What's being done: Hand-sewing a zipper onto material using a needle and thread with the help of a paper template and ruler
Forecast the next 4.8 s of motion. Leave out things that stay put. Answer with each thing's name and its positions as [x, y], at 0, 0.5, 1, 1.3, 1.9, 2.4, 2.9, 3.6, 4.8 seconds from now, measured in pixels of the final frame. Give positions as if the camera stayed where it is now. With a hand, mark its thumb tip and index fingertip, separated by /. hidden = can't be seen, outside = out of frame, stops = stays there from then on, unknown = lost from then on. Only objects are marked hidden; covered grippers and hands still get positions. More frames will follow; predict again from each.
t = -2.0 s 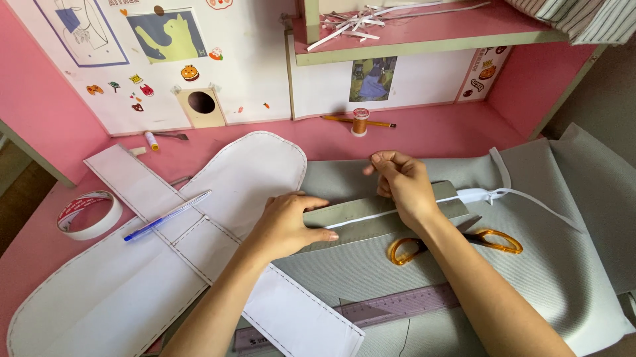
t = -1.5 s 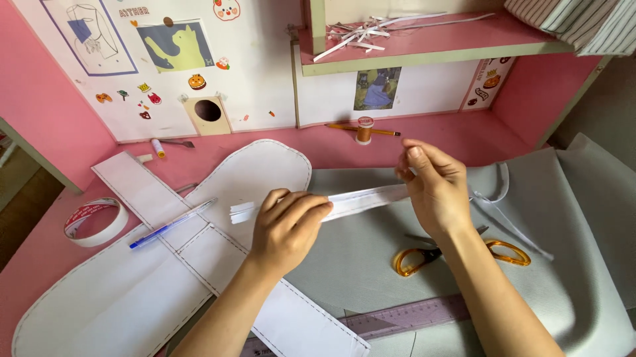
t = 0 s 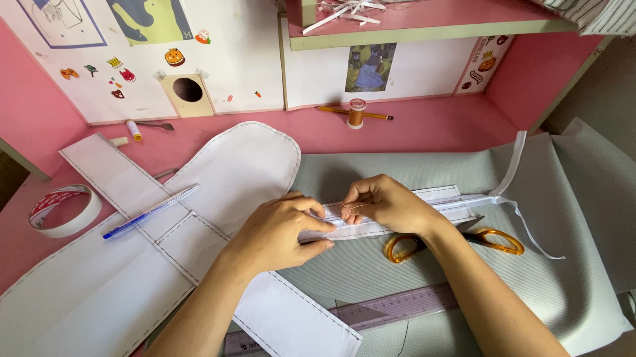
gray fabric strip with white zipper and paper backing: [383, 217] [382, 219] [381, 218] [381, 218] [382, 218] [382, 213] [382, 209] [352, 181] [329, 181]
sewing needle with thread: [346, 210] [346, 212] [345, 213] [344, 215] [344, 216] [343, 206] hidden hidden [325, 190]
left hand: [326, 243]/[331, 233] [325, 244]/[330, 232] [325, 242]/[328, 233] [327, 228]/[329, 230] [328, 229]/[328, 234] [307, 224]/[328, 223] [320, 211]/[322, 219] [302, 196]/[305, 191] [308, 194]/[308, 191]
right hand: [345, 213]/[343, 214] [346, 211]/[343, 214] [348, 217]/[344, 217] [346, 214]/[343, 216] [346, 214]/[343, 216] [343, 210]/[354, 219] [345, 207]/[348, 216] [352, 171]/[349, 169] [331, 186]/[326, 184]

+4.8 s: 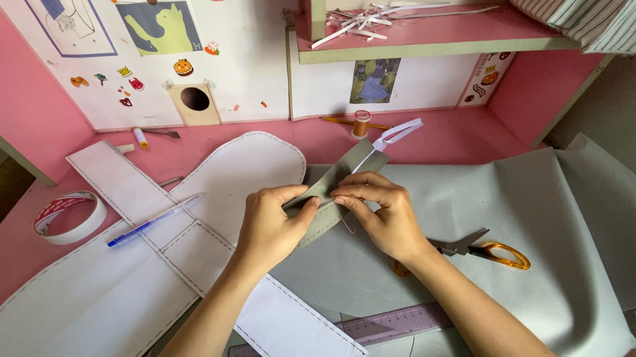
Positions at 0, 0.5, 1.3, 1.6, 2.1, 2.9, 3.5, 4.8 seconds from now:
gray fabric strip with white zipper and paper backing: [335, 191] [336, 192] [353, 186] [353, 186] [348, 183] [346, 187] [352, 185] [365, 174]
left hand: [313, 204]/[313, 201] [312, 208]/[319, 200] [318, 208]/[316, 180] [320, 206]/[322, 198] [323, 204]/[326, 195] [323, 202]/[326, 194] [323, 207]/[334, 201] [288, 186]/[303, 186]
right hand: [336, 197]/[332, 195] [335, 202]/[330, 201] [338, 201]/[335, 201] [341, 207]/[336, 208] [338, 208]/[331, 218] [341, 205]/[336, 220] [343, 202]/[338, 214] [381, 194]/[366, 199]

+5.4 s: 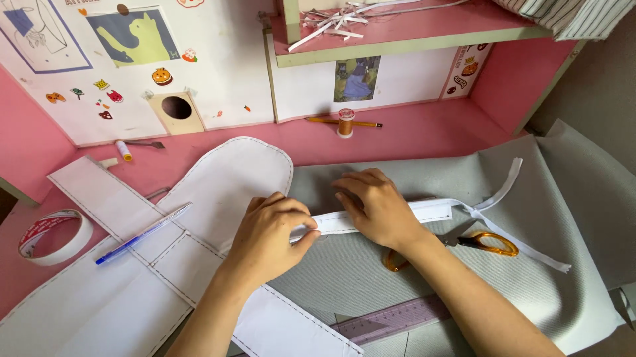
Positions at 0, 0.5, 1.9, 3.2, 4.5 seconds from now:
gray fabric strip with white zipper and paper backing: [366, 219] [365, 227] [359, 230] [353, 233] [370, 234]
sewing needle with thread: hidden [326, 225] [314, 203] [305, 201] [333, 197]
left hand: [312, 235]/[314, 230] [322, 235]/[324, 234] [308, 203]/[318, 171] [295, 199]/[284, 159] [315, 252]/[322, 238]
right hand: [337, 195]/[334, 186] [331, 213]/[319, 197] [326, 218]/[316, 199] [317, 211]/[302, 193] [337, 199]/[330, 192]

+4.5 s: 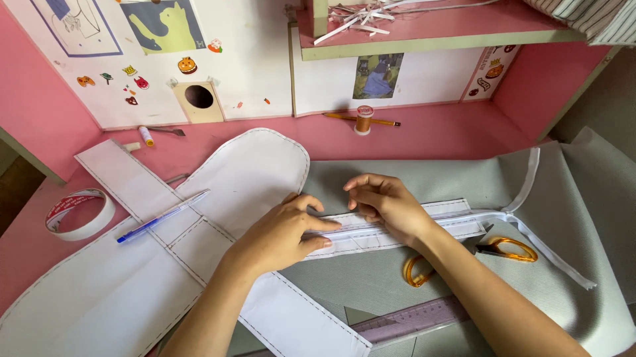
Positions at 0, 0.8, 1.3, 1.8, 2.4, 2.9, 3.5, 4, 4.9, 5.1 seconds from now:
gray fabric strip with white zipper and paper backing: [386, 229] [378, 230] [378, 230] [377, 228] [377, 231] [381, 230] [384, 226] [388, 226] [372, 217] [375, 228]
sewing needle with thread: [349, 191] [338, 202] [339, 210] [340, 210] [343, 223] [343, 224] [346, 223] [346, 215] hidden hidden
left hand: [329, 244]/[336, 231] [292, 245]/[300, 246] [282, 247]/[293, 249] [289, 250]/[290, 257] [321, 244]/[327, 236] [331, 256]/[333, 236] [329, 235]/[325, 248] [334, 225]/[332, 224] [332, 224]/[341, 213] [315, 226]/[321, 223]
right hand: [353, 193]/[346, 187] [344, 204]/[337, 199] [342, 213]/[337, 204] [341, 214]/[337, 207] [345, 227]/[347, 223] [345, 230]/[345, 226] [345, 228]/[346, 224] [343, 213]/[346, 219] [368, 174]/[365, 171] [369, 190]/[371, 191]

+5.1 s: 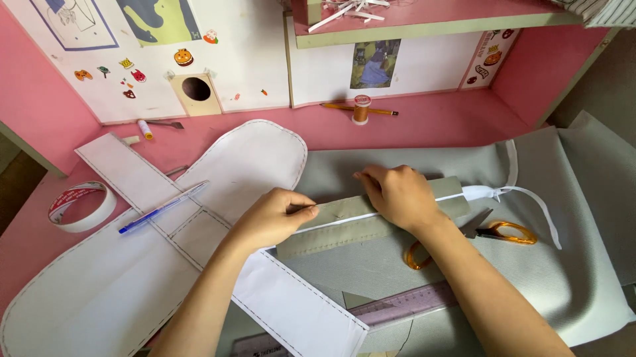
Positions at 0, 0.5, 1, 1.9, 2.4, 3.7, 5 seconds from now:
sewing needle with thread: hidden [342, 205] [345, 210] [352, 219] [345, 210] [278, 166] [380, 144]
left hand: [313, 214]/[319, 212] [314, 224]/[317, 206] [338, 228]/[347, 222] [349, 219]/[349, 222] [345, 210]/[345, 216] [281, 165]/[287, 169] [339, 230]/[326, 188]
right hand: [366, 179]/[368, 180] [347, 206]/[339, 201] [352, 192]/[348, 195] [345, 192]/[349, 193] [341, 202]/[344, 199] [356, 185]/[355, 183] [380, 146]/[374, 136]

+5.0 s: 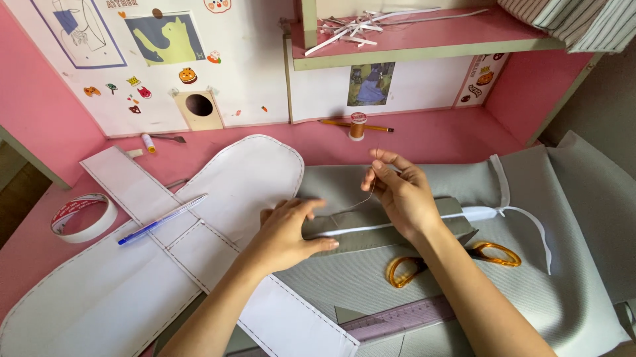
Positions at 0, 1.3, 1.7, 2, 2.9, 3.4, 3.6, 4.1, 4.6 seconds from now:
gray fabric strip with white zipper and paper backing: [376, 227] [379, 232] [376, 233] [377, 232] [377, 228] [349, 216] stops
sewing needle with thread: [376, 162] [331, 230] [331, 230] [330, 230] [328, 220] [326, 214] stops
left hand: [335, 246]/[323, 204] [317, 256]/[322, 250] [316, 256]/[320, 245] [316, 253]/[319, 245] [316, 233]/[319, 234] [317, 223]/[320, 221] stops
right hand: [375, 164]/[370, 154] [333, 233]/[328, 229] [331, 230]/[329, 230] [331, 230]/[331, 230] [349, 198]/[349, 201] [332, 211]/[329, 208] [331, 213]/[328, 209] stops

